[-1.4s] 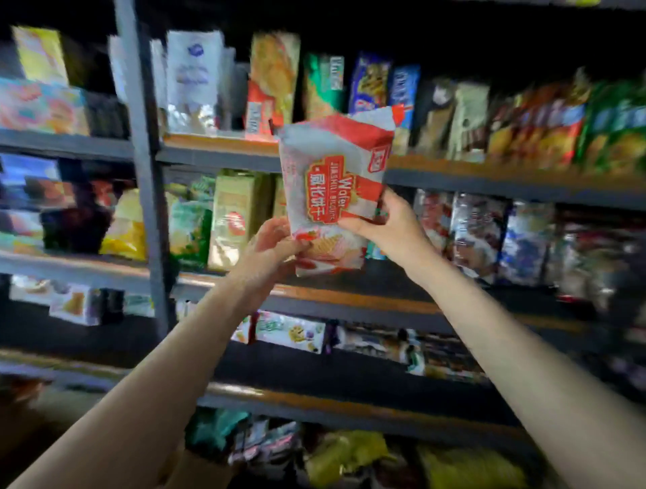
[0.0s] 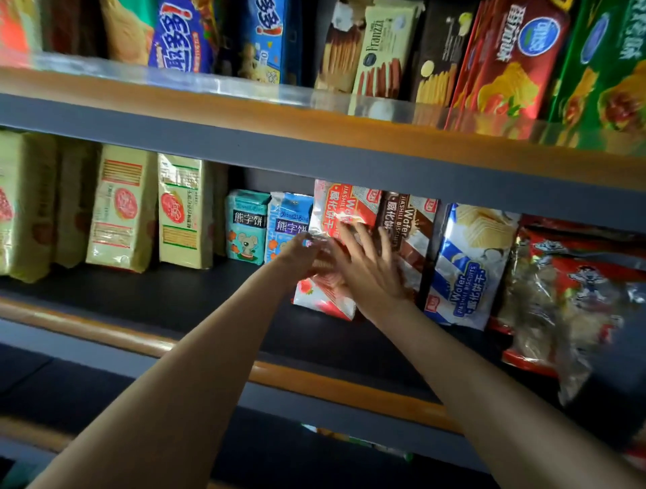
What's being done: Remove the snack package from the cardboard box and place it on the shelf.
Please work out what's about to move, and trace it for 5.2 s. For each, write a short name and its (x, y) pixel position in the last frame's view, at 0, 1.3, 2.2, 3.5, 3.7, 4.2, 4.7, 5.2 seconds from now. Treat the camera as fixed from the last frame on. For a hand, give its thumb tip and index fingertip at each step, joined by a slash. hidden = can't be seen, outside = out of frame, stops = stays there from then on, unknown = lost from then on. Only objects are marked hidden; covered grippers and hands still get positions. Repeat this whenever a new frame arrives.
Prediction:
red and white wafer pack: (336, 247) hidden hidden (352, 234) stops
right hand: (344, 295)/(339, 248) outside outside outside outside outside outside outside

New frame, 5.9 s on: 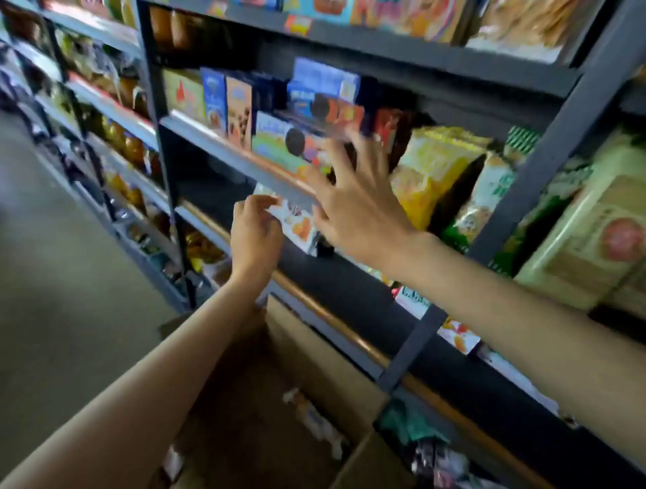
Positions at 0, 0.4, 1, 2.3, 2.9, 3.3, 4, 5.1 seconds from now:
breakfast biscuit pack with blue trim: (316, 423) (316, 423) (301, 394) outside outside outside outside hidden
left hand: (270, 220)/(274, 201) (166, 417)/(165, 404) (265, 411)/(263, 401) outside outside outside outside outside
right hand: (330, 202)/(322, 178) (275, 414)/(271, 395) (311, 427)/(311, 412) outside outside outside outside outside

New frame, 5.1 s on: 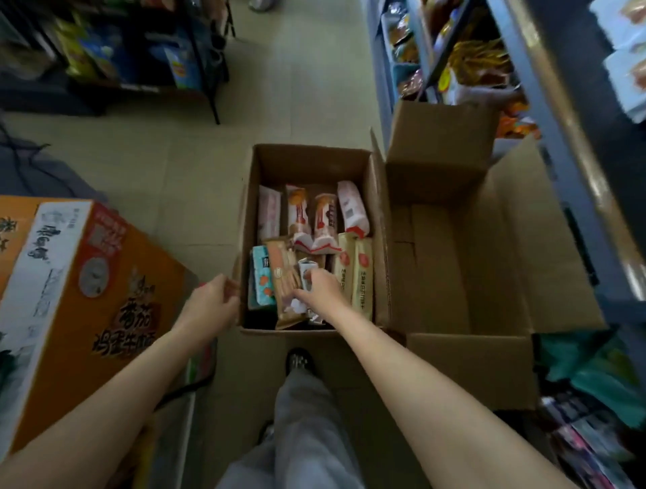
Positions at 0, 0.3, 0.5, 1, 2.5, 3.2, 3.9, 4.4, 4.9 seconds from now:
tan Franzzi biscuit pack: (286, 280) (284, 281) (283, 277) (380, 190) hidden hidden hidden hidden hidden
left hand: (234, 292)/(236, 287) (226, 275)/(228, 270) (232, 276)/(234, 271) (355, 206)/(355, 195) unknown
right hand: (292, 292)/(302, 279) (276, 272)/(295, 232) (280, 259)/(296, 232) (390, 171)/(418, 138) unknown

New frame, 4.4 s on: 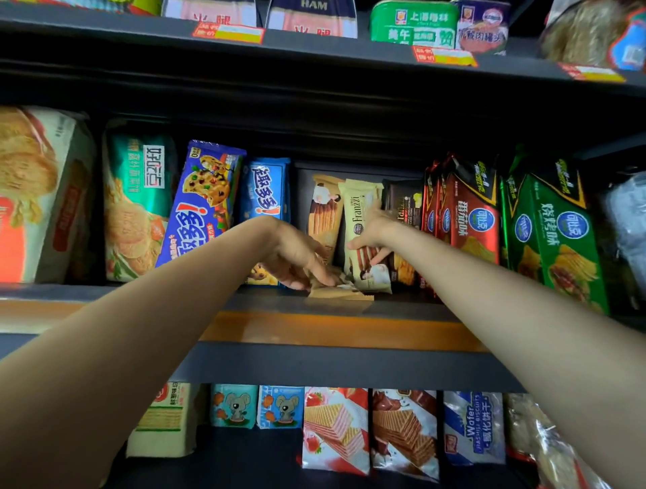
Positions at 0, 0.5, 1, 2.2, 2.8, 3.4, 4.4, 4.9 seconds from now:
tan Franzzi biscuit pack: (335, 286) (336, 284) (329, 227) (325, 232) (302, 221) stops
pale green Franzzi biscuit pack: (365, 237) (371, 233) (375, 235) (368, 233) (324, 235) stops
left hand: (331, 287)/(332, 272) (367, 279)/(335, 270) (348, 229)/(313, 169) (326, 261)/(330, 182) outside unknown
right hand: (346, 247)/(376, 196) (366, 257)/(383, 209) (361, 252)/(374, 193) (361, 255)/(367, 182) (22, 259)/(65, 191) unknown

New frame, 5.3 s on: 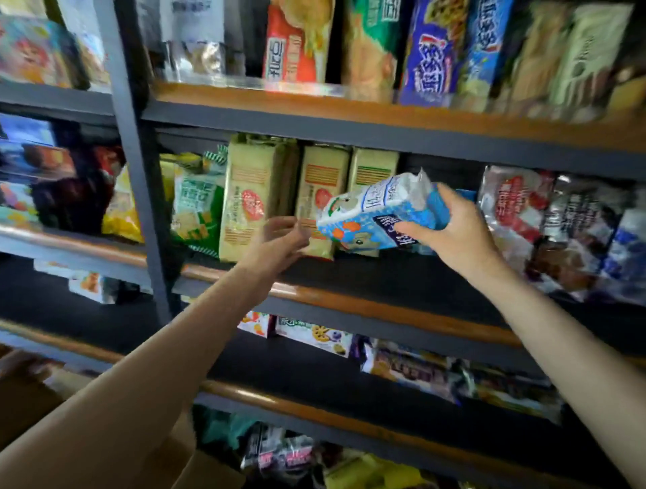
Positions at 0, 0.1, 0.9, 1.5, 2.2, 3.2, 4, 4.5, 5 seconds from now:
blue bear biscuit pack: (382, 214) (418, 218) (444, 239) hidden hidden hidden hidden (456, 235) (456, 235)
teal bear biscuit pack: outside outside outside outside outside outside outside (354, 221) (396, 230)
left hand: (308, 230)/(300, 221) (361, 216)/(350, 206) (404, 252)/(406, 245) outside outside outside outside (292, 239)/(293, 216) (387, 258)/(385, 243)
right hand: (390, 228)/(404, 197) (425, 224)/(438, 191) (470, 224)/(458, 203) (92, 424)/(84, 396) outside outside outside (364, 240)/(375, 198) (402, 240)/(417, 206)

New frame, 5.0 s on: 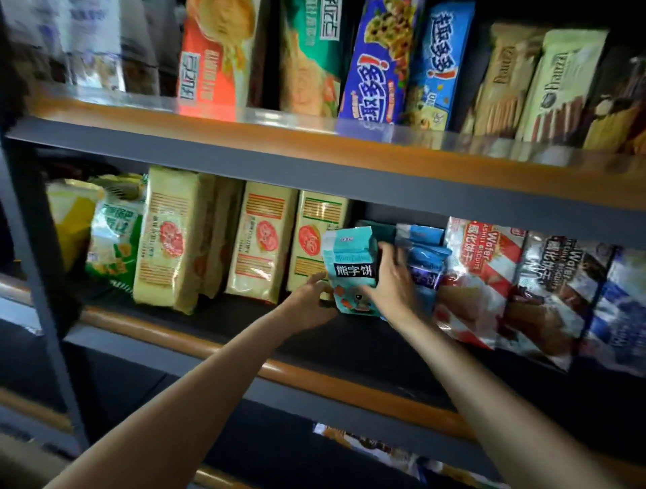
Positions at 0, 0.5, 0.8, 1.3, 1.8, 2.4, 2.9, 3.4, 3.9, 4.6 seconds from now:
teal bear biscuit pack: (353, 270) (365, 272) (351, 273) hidden hidden hidden hidden (369, 274) stops
left hand: (335, 306)/(337, 286) (354, 279)/(350, 256) (291, 280)/(298, 259) outside unknown
right hand: (355, 283)/(375, 244) (379, 318)/(382, 266) (347, 285)/(347, 252) outside outside outside outside outside outside outside

